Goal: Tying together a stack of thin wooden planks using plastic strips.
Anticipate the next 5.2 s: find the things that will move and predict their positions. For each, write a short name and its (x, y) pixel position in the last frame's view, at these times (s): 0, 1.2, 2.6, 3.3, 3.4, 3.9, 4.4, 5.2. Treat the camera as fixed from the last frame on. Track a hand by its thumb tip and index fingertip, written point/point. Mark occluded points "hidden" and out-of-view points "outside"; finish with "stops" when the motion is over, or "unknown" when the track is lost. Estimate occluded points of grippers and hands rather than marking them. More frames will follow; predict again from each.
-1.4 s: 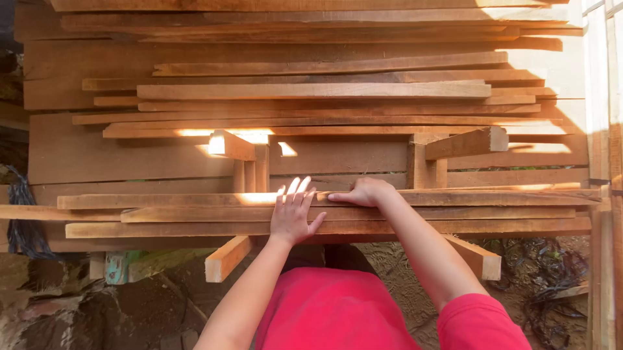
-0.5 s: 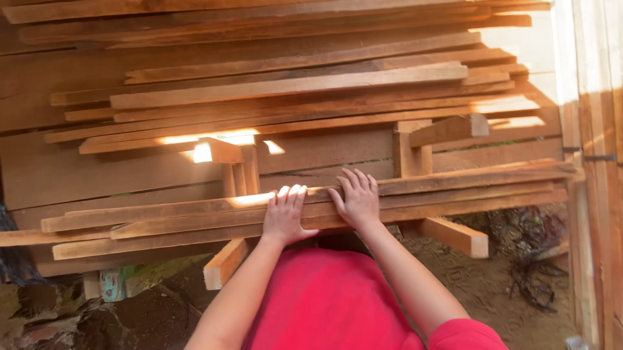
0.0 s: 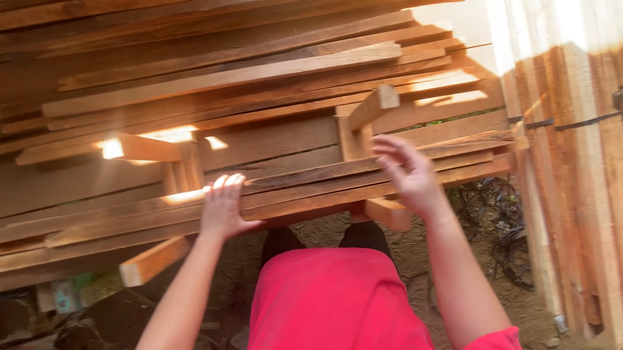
stack of thin wooden planks: (261, 200) (299, 191) (316, 179) (320, 182) (320, 179) (331, 176) (329, 176) (316, 178)
left hand: (259, 223)/(242, 177) (329, 209)/(294, 168) (441, 183)/(445, 137) (465, 165)/(461, 137) (466, 164)/(461, 138) (468, 163)/(462, 138) stops
right hand: (380, 162)/(377, 138) (518, 141)/(529, 135) (523, 142)/(502, 147) (514, 144)/(502, 140) (514, 143)/(502, 140) (521, 142)/(509, 138) (516, 146)/(508, 141) (486, 157)/(473, 155)

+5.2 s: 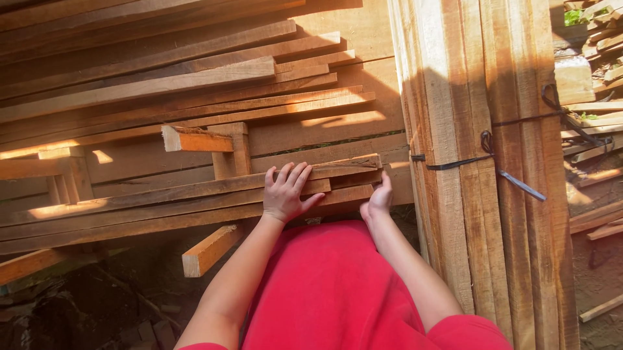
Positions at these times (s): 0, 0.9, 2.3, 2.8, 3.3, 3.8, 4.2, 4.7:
left hand: (322, 192)/(311, 165) (322, 193)/(308, 166) (285, 182)/(271, 168) (282, 170)/(268, 165) (287, 180)/(271, 170) (284, 175)/(269, 171) (289, 187)/(268, 168) (290, 183)/(271, 167)
right hand: (388, 177)/(381, 173) (390, 176)/(386, 170) (314, 192)/(315, 179) (314, 193)/(316, 177) (316, 196)/(319, 179) (352, 189)/(356, 171) (364, 181)/(365, 166) (372, 151)/(371, 146)

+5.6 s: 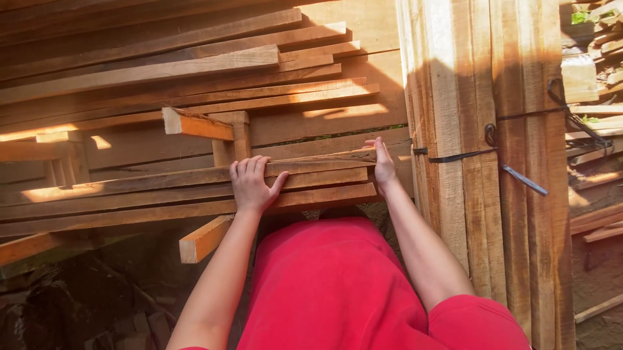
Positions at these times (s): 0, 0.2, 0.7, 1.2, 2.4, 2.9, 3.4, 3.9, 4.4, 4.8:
left hand: (287, 174)/(270, 158) (287, 173)/(269, 159) (287, 172)/(270, 158) (285, 171)/(269, 160) (292, 173)/(274, 160) (295, 172)/(277, 158) (294, 211)/(282, 156) (293, 207)/(282, 156) (299, 205)/(284, 157) (298, 205)/(283, 158)
right hand: (381, 139)/(368, 143) (381, 138)/(365, 140) (377, 172)/(372, 171) (362, 171)/(368, 173) (361, 154)/(368, 144) (379, 144)/(368, 143) (400, 152)/(376, 145) (357, 198)/(355, 184) (369, 200)/(368, 182) (384, 185)/(385, 172)

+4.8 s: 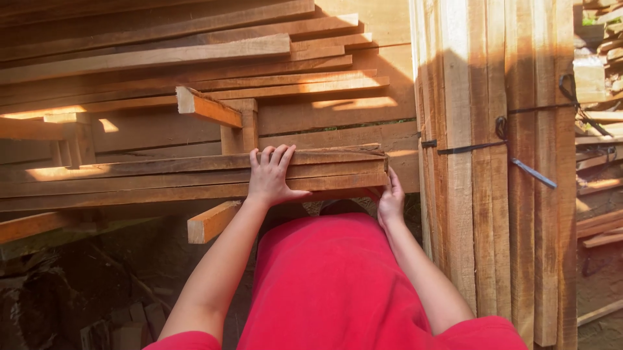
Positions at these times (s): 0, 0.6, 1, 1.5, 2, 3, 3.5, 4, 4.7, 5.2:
stack of thin wooden planks: (148, 182) (147, 181) (151, 183) (150, 184) (148, 181) (142, 191) (119, 184) (115, 191) (122, 189) (123, 163)
left hand: (306, 193)/(293, 145) (307, 194)/(293, 145) (310, 194)/(296, 147) (300, 201)/(295, 149) (306, 198)/(297, 147) (172, 187)/(157, 166) (122, 188)/(127, 194) (75, 182)/(126, 188) (86, 181)/(131, 185) (80, 153)/(129, 160)
right hand: (390, 178)/(392, 165) (382, 185)/(378, 171) (376, 141)/(370, 138) (362, 145)/(367, 142) (365, 145)/(369, 141) (325, 142)/(323, 138) (103, 167)/(150, 171) (107, 183)/(143, 172) (142, 212)/(120, 163) (141, 186)/(118, 137)

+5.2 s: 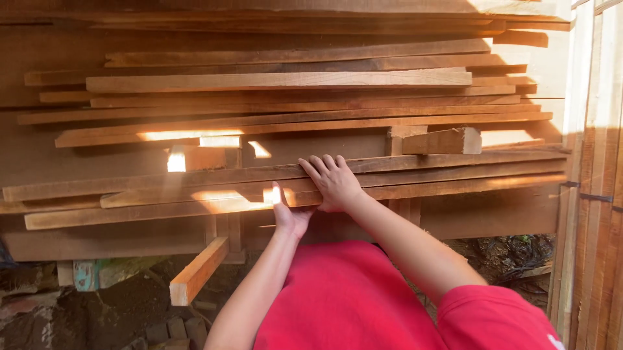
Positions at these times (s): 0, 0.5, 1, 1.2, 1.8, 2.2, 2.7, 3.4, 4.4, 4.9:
left hand: (271, 174)/(292, 180) (267, 168)/(289, 177) (220, 175)/(238, 188) (224, 181)/(236, 195) (240, 172)/(252, 178) (243, 178)/(253, 185) (251, 179)/(263, 190) (297, 174)/(280, 154) stops
right hand: (322, 211)/(304, 159) (310, 202)/(316, 157) (395, 168)/(374, 168) (391, 173)/(375, 175) (343, 144)/(347, 144) (323, 157)/(344, 165) (336, 148)/(347, 149) (340, 174)/(353, 152) (348, 174)/(351, 151) (349, 173)/(350, 149)

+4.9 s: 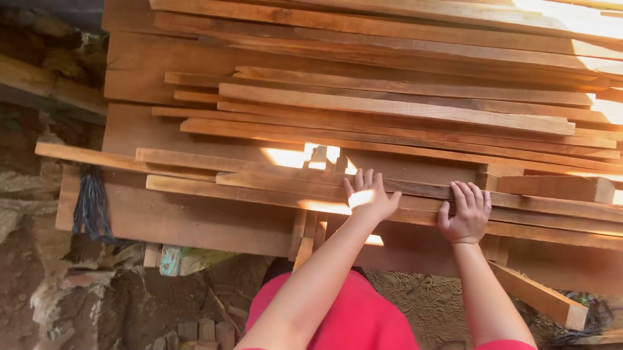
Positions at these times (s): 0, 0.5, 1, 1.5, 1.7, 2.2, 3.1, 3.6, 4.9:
stack of thin wooden planks: (382, 199) (358, 184) stops
black plastic strip: hidden hidden hidden hidden (112, 213) (144, 196) (266, 159) (298, 138) (309, 187)
left hand: (397, 195)/(378, 177) (284, 192)/(293, 185) (151, 237)/(152, 235) (124, 231)/(117, 229) (122, 227)/(118, 226) (172, 243)/(177, 239) (240, 192)/(214, 178) (241, 207)/(220, 201) (279, 210)/(286, 208)
right hand: (445, 204)/(451, 182) (438, 190)/(442, 180) (204, 191)/(200, 188) (100, 236)/(106, 232) (115, 227)/(120, 223) (130, 194)/(137, 197) (254, 161)/(254, 158) (287, 132)/(295, 137) (287, 148)/(289, 153)

